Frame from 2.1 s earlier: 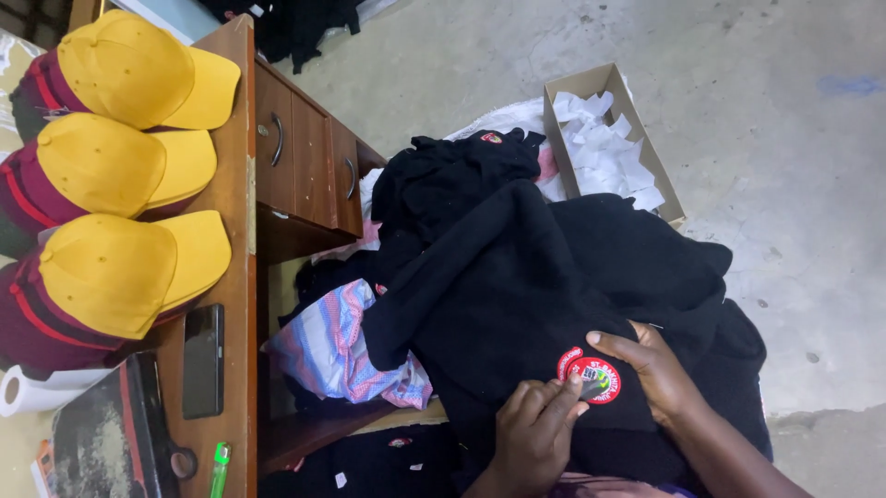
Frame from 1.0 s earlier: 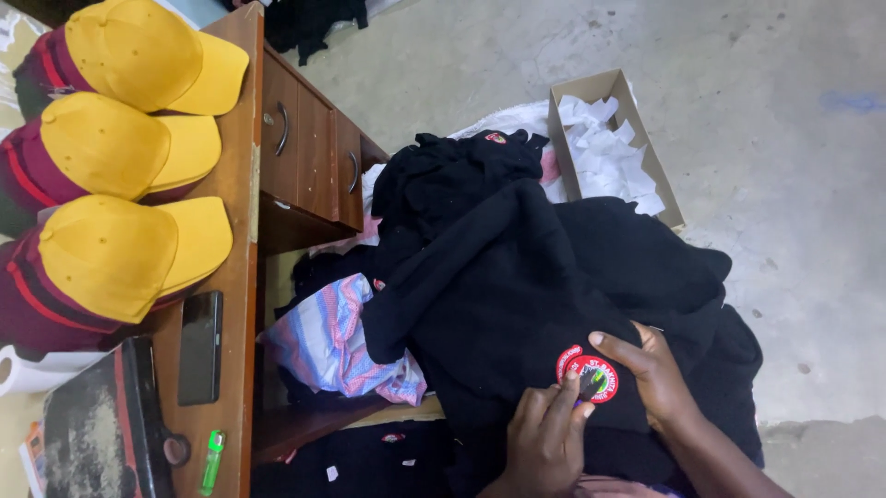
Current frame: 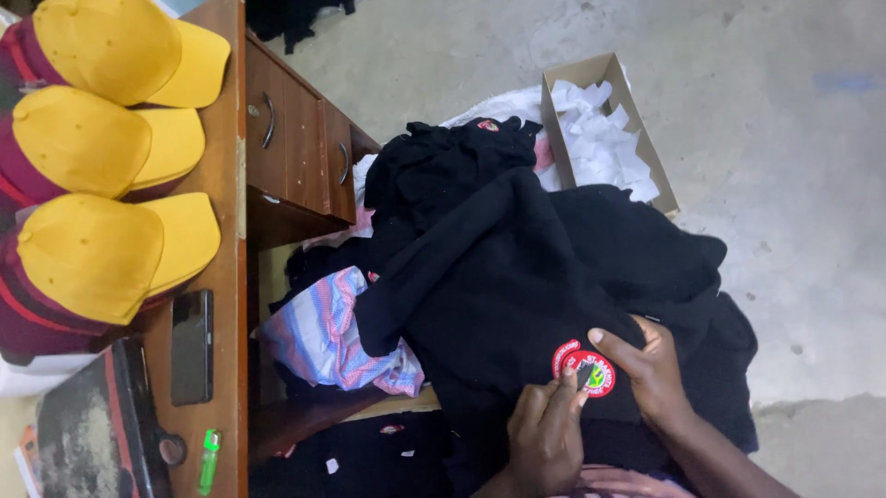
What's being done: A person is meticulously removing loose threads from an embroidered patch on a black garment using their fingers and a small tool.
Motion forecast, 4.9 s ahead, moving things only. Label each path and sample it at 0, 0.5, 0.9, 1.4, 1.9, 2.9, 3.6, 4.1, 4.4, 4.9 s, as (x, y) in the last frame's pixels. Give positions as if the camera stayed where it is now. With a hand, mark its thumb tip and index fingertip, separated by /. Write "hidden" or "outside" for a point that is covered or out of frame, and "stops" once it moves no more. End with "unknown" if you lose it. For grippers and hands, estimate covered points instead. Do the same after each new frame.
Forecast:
right hand: (591, 334)/(626, 354) (593, 330)/(621, 347) (590, 327)/(613, 343) (589, 329)/(610, 341) (590, 330)/(614, 343) (590, 333)/(610, 345) (589, 333)/(616, 347) (588, 333)/(611, 345) (590, 333)/(618, 346) (589, 333)/(620, 348)

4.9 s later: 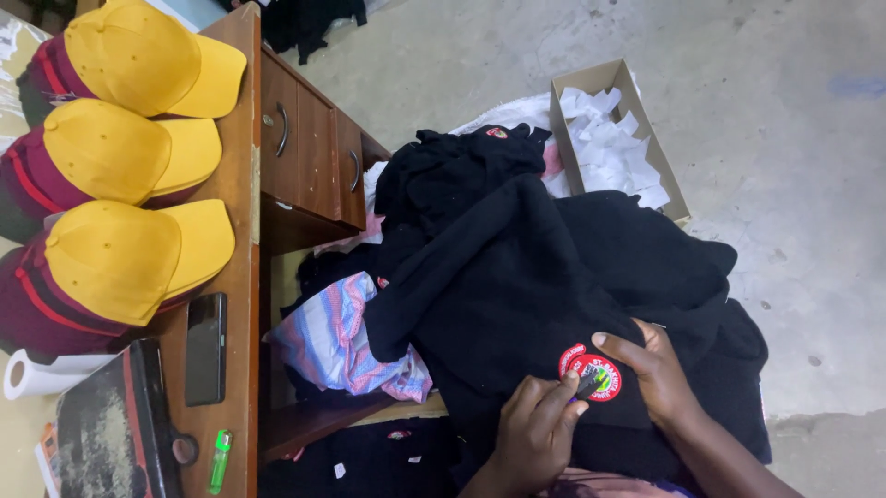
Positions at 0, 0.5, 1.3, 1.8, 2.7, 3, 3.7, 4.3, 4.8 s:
small thread snips: (581, 391) (583, 394) (583, 388) (583, 387) (578, 383) (568, 397) (561, 388) (567, 379) (566, 375)
left hand: (580, 404)/(575, 376) (580, 408)/(574, 378) (581, 404)/(575, 374) (577, 398)/(578, 376) (576, 397)/(569, 371) (565, 404)/(562, 375) (557, 394)/(556, 365) (563, 387)/(565, 366) (560, 383)/(559, 361)
right hand: (595, 338)/(626, 353) (595, 338)/(623, 353) (595, 337)/(621, 349) (594, 338)/(621, 352) (597, 337)/(620, 348) (596, 333)/(584, 323) (594, 330)/(601, 339) (593, 335)/(596, 339) (594, 336)/(592, 337)

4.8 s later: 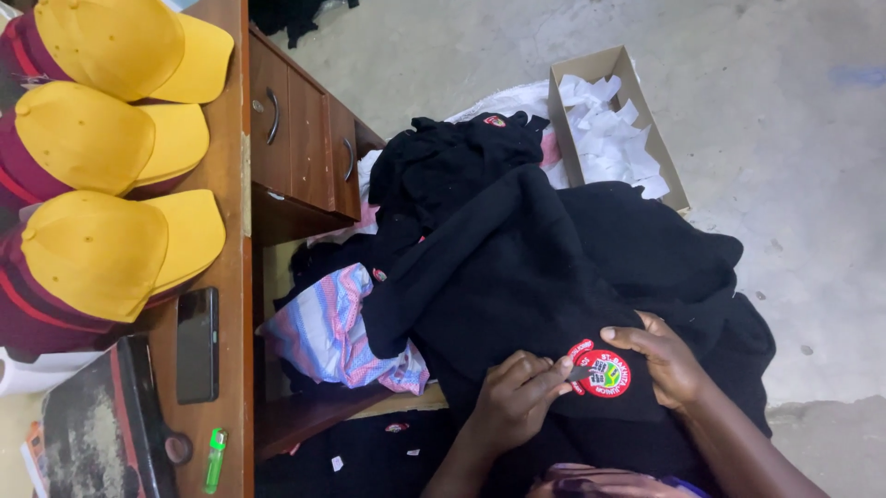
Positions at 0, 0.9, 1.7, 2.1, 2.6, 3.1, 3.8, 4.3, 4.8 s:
small thread snips: (574, 375) (579, 382) (580, 376) (582, 375) (585, 381) (585, 379) (583, 377) (583, 376) (599, 396)
left hand: (568, 383)/(568, 361) (570, 391)/(576, 369) (576, 384)/(575, 364) (574, 381)/(576, 364) (576, 389)/(579, 368) (577, 387)/(582, 371) (577, 385)/(577, 365) (580, 392)/(582, 371) (593, 404)/(595, 380)
right hand: (601, 333)/(599, 334) (602, 330)/(619, 337) (602, 331)/(621, 340) (601, 331)/(622, 339) (603, 329)/(622, 338) (601, 330)/(613, 335) (601, 331)/(619, 338) (601, 330)/(614, 337) (597, 322)/(595, 332)

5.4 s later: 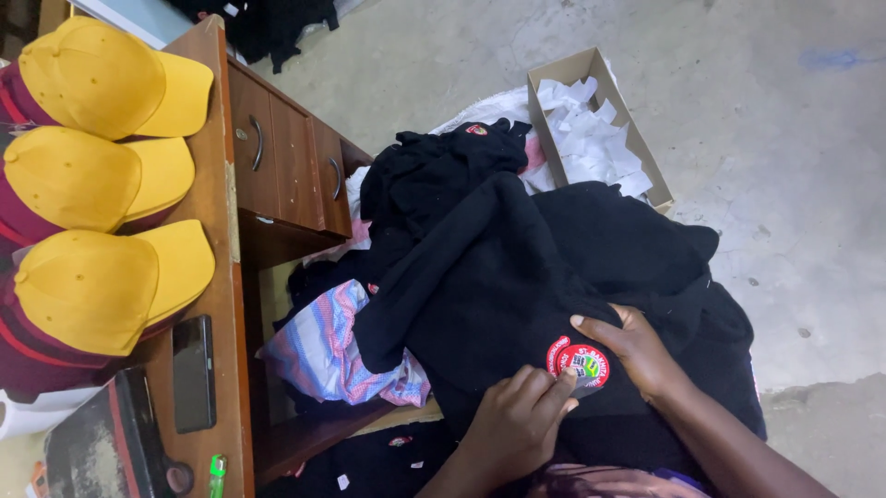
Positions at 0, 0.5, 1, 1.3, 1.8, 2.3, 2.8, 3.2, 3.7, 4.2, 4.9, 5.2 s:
small thread snips: (579, 393) (573, 386) (577, 381) (578, 380) (578, 381) (578, 382) (577, 380) (577, 380) (556, 374) (558, 399) stops
left hand: (572, 402)/(573, 376) (568, 394)/(574, 378) (570, 390)/(576, 370) (568, 390)/(574, 373) (568, 393)/(571, 372) (568, 394)/(572, 371) (564, 393)/(574, 374) (569, 390)/(573, 370) (555, 388)/(554, 365) (555, 406)/(551, 377) (559, 402)/(559, 374) (554, 397)/(552, 372)
right hand: (572, 320)/(581, 332) (572, 320)/(591, 336) (572, 320)/(588, 333) (572, 320)/(584, 333) (572, 319)/(582, 331) (573, 319)/(593, 333) (573, 319)/(592, 332) (574, 319)/(585, 331) (576, 322)/(571, 325) (577, 320)/(562, 320) (583, 316)/(595, 313) (586, 314)/(595, 314)

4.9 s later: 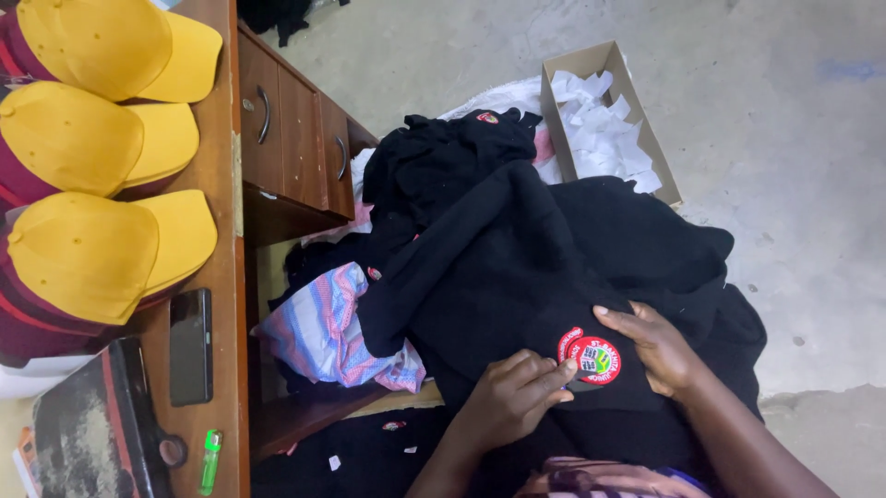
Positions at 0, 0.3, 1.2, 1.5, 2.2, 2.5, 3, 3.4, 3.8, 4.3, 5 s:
small thread snips: (574, 386) (569, 383) (574, 376) (562, 389) (565, 393) (577, 398) (566, 388) (570, 384) (570, 386) (564, 389) (512, 309)
left hand: (571, 392)/(574, 365) (565, 387)/(567, 362) (566, 383)/(572, 365) (562, 397)/(556, 368) (567, 409)/(555, 376) (579, 413)/(563, 381) (567, 406)/(555, 379) (568, 403)/(558, 378) (569, 403)/(558, 379) (559, 401)/(548, 370) (517, 338)/(511, 317)
right hand: (599, 308)/(608, 306) (602, 307)/(607, 307) (597, 308)/(574, 317) (593, 341)/(575, 329) (605, 330)/(613, 314) (611, 327)/(613, 313) (608, 324)/(636, 311) (610, 328)/(636, 312) (610, 327)/(619, 310) (610, 327)/(626, 309) (619, 319)/(595, 306)

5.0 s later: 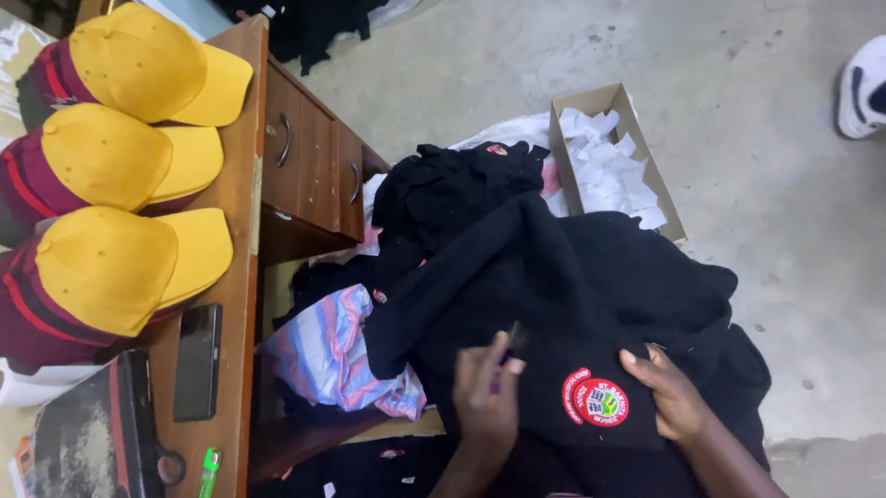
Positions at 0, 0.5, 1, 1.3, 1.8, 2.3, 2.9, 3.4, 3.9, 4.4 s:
small thread snips: (515, 344) (516, 371) (518, 399) (519, 416) (604, 425) (604, 425) (602, 422) (604, 424) (597, 418) (592, 416)
left hand: (520, 374)/(514, 352) (556, 341)/(555, 338) (530, 419)/(511, 372) (562, 418)/(549, 377) (609, 436)/(587, 400) (609, 439)/(594, 402) (608, 437)/(592, 397) (609, 441)/(591, 400) (595, 432)/(585, 398) (592, 435)/(582, 399)
right hand: (620, 357)/(596, 344) (633, 333)/(596, 341) (628, 335)/(600, 339) (629, 346)/(601, 334) (611, 369)/(608, 357) (610, 371)/(613, 363) (607, 374)/(623, 378) (610, 375)/(615, 368) stops

